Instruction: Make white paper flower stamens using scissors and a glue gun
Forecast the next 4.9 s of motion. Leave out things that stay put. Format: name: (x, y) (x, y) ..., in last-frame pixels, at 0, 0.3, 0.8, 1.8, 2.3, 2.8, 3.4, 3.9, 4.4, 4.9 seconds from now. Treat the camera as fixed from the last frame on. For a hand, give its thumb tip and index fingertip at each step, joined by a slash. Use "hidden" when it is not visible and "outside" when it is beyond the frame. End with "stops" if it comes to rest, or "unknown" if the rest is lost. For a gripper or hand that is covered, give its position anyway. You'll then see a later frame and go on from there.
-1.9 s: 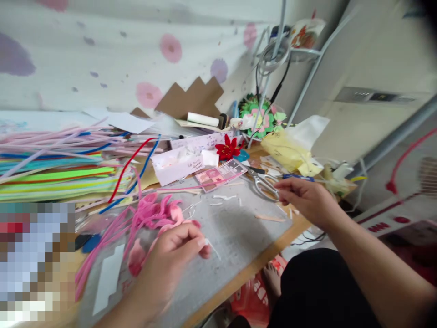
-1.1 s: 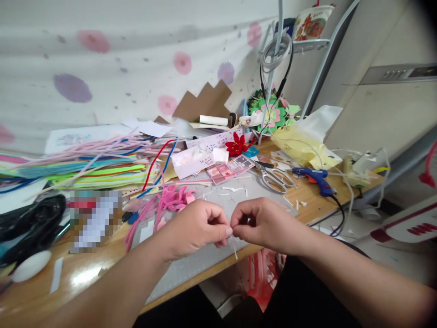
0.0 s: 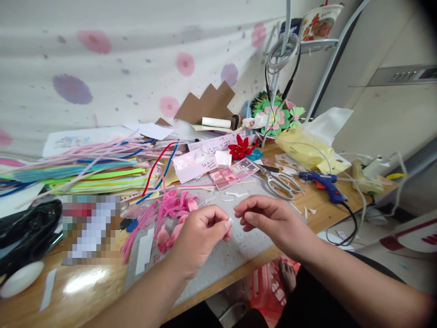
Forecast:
blue hot glue gun: (325, 182) (325, 182) (325, 182) (341, 169) (266, 221) (262, 221) (263, 221) (266, 219) (264, 220) (265, 223)
small white paper strip: (230, 221) (231, 225) (226, 221) (210, 215) (213, 221) stops
left hand: (232, 223)/(230, 229) (232, 227)/(230, 235) (228, 222)/(227, 229) (213, 215)/(214, 226) (211, 219)/(213, 225) (211, 222)/(213, 229) stops
right hand: (242, 219)/(236, 216) (232, 225)/(234, 227) (232, 212)/(232, 218) (329, 185)/(329, 184) (253, 240)/(254, 234) (251, 239)/(254, 239) (251, 240)/(255, 239) (254, 237)/(258, 239) stops

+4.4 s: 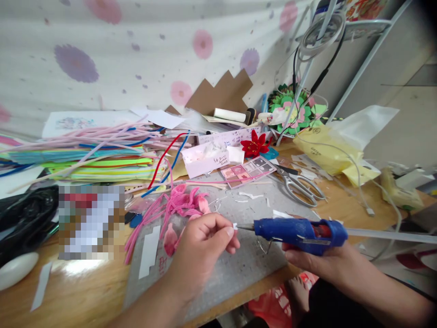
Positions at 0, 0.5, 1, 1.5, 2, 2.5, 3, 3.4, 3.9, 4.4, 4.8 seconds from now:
blue hot glue gun: (302, 233) (304, 238) (378, 177) (354, 186) (356, 198) stops
small white paper strip: (235, 226) (236, 228) (233, 223) (234, 226) (239, 232) (237, 235) (237, 237) (240, 240) (240, 236) (239, 233) (234, 228)
left hand: (233, 229)/(236, 239) (233, 230)/(238, 240) (234, 227)/(234, 238) (235, 226)/(236, 238) (236, 233)/(239, 244) (235, 232)/(238, 246) (235, 237)/(236, 250) (239, 240)/(241, 254) (239, 235)/(244, 252) (238, 234)/(238, 246) (233, 230)/(234, 245)
right hand: (285, 255)/(286, 249) (285, 252)/(285, 253) (351, 183)/(353, 191) (352, 184)/(352, 183) (249, 248)/(242, 237) (235, 241)/(231, 239) (237, 242)/(232, 241) (241, 241)/(241, 244) (242, 236)/(244, 240) (240, 229)/(241, 235) (238, 227)/(235, 230)

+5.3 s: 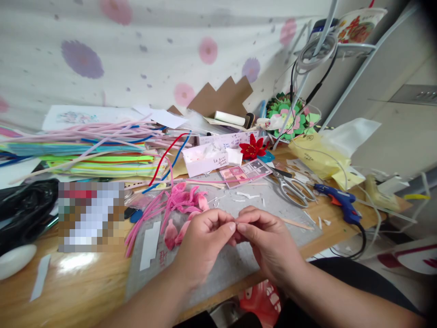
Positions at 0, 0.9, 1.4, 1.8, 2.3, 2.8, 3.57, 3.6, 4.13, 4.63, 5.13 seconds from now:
blue hot glue gun: (341, 199) (341, 199) (341, 199) (341, 199) (341, 199) (341, 199) (348, 192) (351, 190) (295, 225) (287, 226) (290, 229)
small white paper strip: (236, 224) (238, 228) (235, 234) (234, 229) (233, 227) (236, 234) (232, 221) (232, 221) (226, 220) (229, 224) (231, 226)
left hand: (237, 223)/(239, 229) (237, 231)/(238, 235) (234, 235)/(236, 237) (232, 231)/(232, 236) (231, 230)/(232, 237) (232, 234)/(233, 240) (235, 220)/(227, 233) (235, 220)/(226, 233) (226, 220)/(225, 225) (229, 224)/(228, 230) (229, 228)/(229, 234)
right hand: (238, 227)/(241, 226) (240, 230)/(244, 231) (241, 236)/(236, 240) (245, 228)/(237, 230) (237, 230)/(233, 232) (237, 228)/(239, 235) (351, 195)/(352, 196) (354, 196)/(353, 198) (279, 242)/(276, 236) (272, 243)/(272, 239) (276, 242)/(281, 247)

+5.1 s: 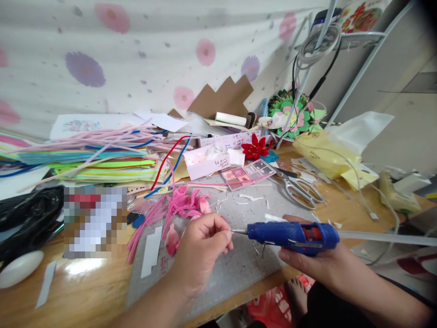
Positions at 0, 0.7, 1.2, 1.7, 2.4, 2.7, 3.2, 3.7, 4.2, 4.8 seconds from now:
blue hot glue gun: (295, 236) (299, 240) (332, 199) (352, 188) (349, 195) stops
small white paper strip: (231, 232) (234, 234) (234, 233) (235, 228) (235, 236) (231, 237) (235, 237) (239, 236) (244, 242) (252, 302)
left hand: (230, 235)/(230, 241) (231, 234)/(233, 243) (232, 234)/(232, 244) (233, 230)/(232, 238) (232, 238)/(231, 246) (231, 239)/(233, 244) (232, 238)/(233, 245) (234, 236)/(235, 244) (244, 245)/(243, 252) (249, 300)/(246, 316)
right hand: (281, 250)/(286, 255) (284, 252)/(294, 261) (316, 209)/(317, 203) (356, 189)/(368, 198) (247, 244)/(232, 240) (254, 248)/(232, 246) (235, 237)/(238, 243) (250, 240)/(239, 237) (248, 239)/(244, 248) outside/(246, 294)

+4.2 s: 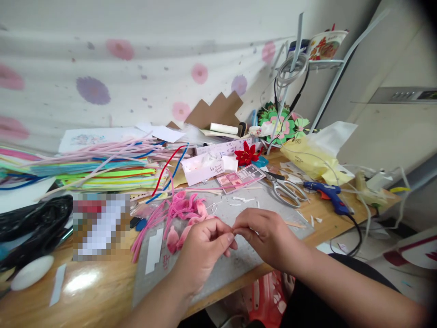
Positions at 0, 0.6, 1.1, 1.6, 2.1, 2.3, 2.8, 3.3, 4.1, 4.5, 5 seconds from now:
small white paper strip: (234, 232) (236, 270) (229, 231) (226, 210) hidden hidden hidden hidden hidden hidden hidden
left hand: (234, 235)/(233, 241) (235, 272)/(233, 283) (228, 279)/(224, 293) (197, 210)/(197, 221) (184, 210)/(186, 217) (185, 212)/(188, 216) (243, 219)/(236, 199) (215, 203)/(216, 206) (263, 222)/(265, 216) (290, 227)/(287, 221) (240, 187)/(237, 194)
right hand: (236, 230)/(233, 236) (247, 285)/(231, 264) (263, 230)/(266, 235) (223, 199)/(230, 208) (227, 190)/(220, 194) (239, 191)/(235, 190) (238, 192)/(240, 189) (288, 193)/(296, 189) (298, 213)/(299, 216) (294, 195)/(297, 198) (265, 170)/(273, 173)

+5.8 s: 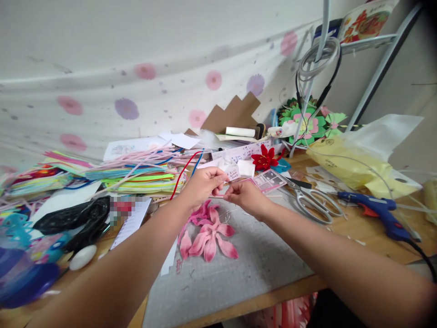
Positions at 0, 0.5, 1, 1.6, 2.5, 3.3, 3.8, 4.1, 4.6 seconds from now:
left hand: (228, 177)/(227, 182) (178, 177)/(180, 182) (225, 200)/(224, 204) (232, 198)/(230, 200) (263, 236)/(261, 227) (289, 318)/outside outside outside outside
right hand: (222, 197)/(226, 201) (224, 198)/(227, 200) (222, 193)/(223, 197) (223, 187)/(225, 191) (275, 232)/(282, 242) (294, 323)/(294, 303) outside outside (304, 259)/(302, 270)

